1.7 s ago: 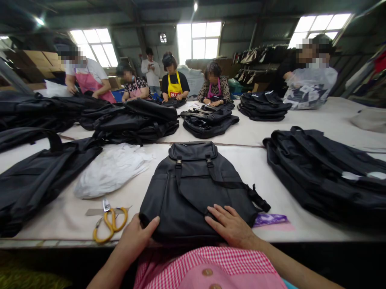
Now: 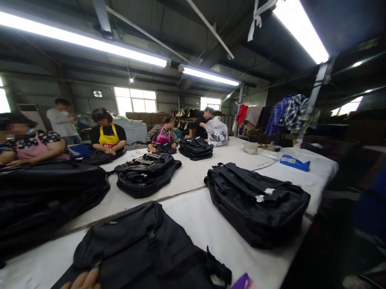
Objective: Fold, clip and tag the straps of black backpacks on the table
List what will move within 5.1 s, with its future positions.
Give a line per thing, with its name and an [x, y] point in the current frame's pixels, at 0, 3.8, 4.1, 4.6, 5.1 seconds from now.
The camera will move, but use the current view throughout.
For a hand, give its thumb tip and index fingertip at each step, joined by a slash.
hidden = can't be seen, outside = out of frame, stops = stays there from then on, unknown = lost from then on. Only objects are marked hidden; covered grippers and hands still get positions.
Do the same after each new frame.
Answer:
white plastic strip tie: hidden [158, 218] [158, 218] [169, 227] [175, 219]

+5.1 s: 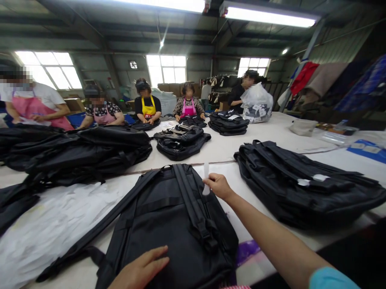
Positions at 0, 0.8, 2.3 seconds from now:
black backpack: [172, 233] [172, 233] [182, 240]
white plastic strip tie: [206, 179] [196, 210] [225, 195]
right hand: [203, 180]/[207, 186] [200, 196]/[201, 186] [210, 192]/[206, 191]

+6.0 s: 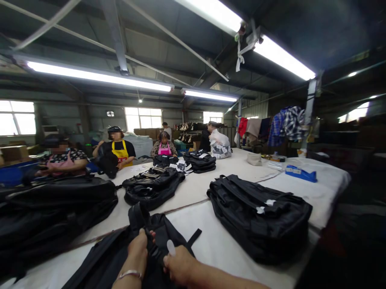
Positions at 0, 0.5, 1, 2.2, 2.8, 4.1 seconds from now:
black backpack: [136, 261] outside outside outside outside outside
white plastic strip tie: [171, 250] [177, 279] [187, 257] [178, 265] [169, 248] [157, 265]
right hand: [166, 263]/[167, 271] [173, 279]/outside [177, 262]/[181, 277] [169, 274]/[169, 278] [154, 268]/[149, 277] [153, 287]/[155, 288]

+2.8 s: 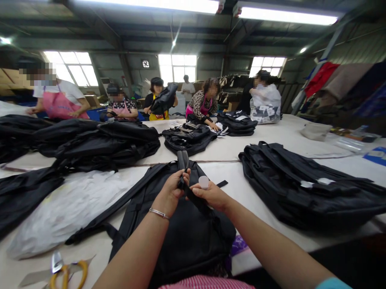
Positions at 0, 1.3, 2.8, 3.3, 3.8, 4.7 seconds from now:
black backpack: [176, 223] [175, 210] [175, 223] [172, 223] [168, 224] [174, 222]
white plastic strip tie: [204, 183] [193, 191] [197, 186] [195, 184] [193, 198] [207, 198]
left hand: [186, 172]/[189, 171] [184, 174]/[186, 174] [188, 173]/[190, 175] [189, 177]/[190, 179] [187, 177]/[188, 179] [188, 176]/[187, 175]
right hand: [192, 191]/[187, 195] [190, 201]/[192, 202] [190, 192]/[190, 196] [192, 190]/[192, 193] [189, 193]/[190, 199] [202, 207]/[207, 207]

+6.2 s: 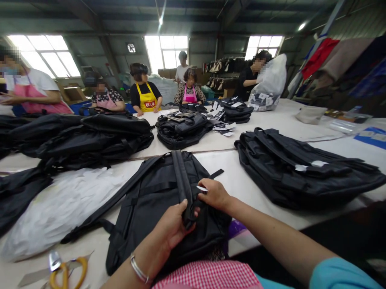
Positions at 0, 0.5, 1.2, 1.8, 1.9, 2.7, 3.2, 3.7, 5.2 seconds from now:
white plastic strip tie: [203, 189] [198, 201] [195, 196] [193, 192] [194, 191] [189, 194] [190, 195] [194, 202] [198, 199]
left hand: [187, 199]/[192, 202] [195, 213]/[199, 215] [196, 202]/[197, 204] [194, 221]/[196, 214] [192, 221]/[193, 213] [200, 226]/[196, 212] [193, 204]/[196, 206] [190, 207]/[192, 211] [180, 204]/[185, 206]
right hand: [200, 193]/[199, 187] [195, 201]/[188, 199] [196, 192]/[188, 172] [198, 193]/[185, 188] [199, 192]/[186, 187] [194, 191]/[181, 191] [193, 194]/[184, 192] [195, 201]/[184, 198] [193, 200]/[194, 207]

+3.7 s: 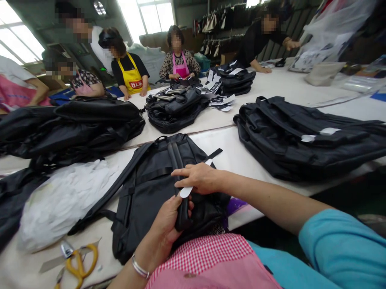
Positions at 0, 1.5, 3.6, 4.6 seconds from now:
black backpack: [168, 193] [158, 198] [156, 196] [156, 201]
white plastic strip tie: [189, 188] [193, 186] [160, 201] [168, 198]
left hand: [185, 193]/[188, 197] [174, 192]/[180, 193] [169, 201]/[175, 204] [175, 201]/[178, 201]
right hand: [190, 187]/[178, 186] [186, 187]/[189, 194] [170, 194]/[181, 202] [179, 200]/[172, 195]

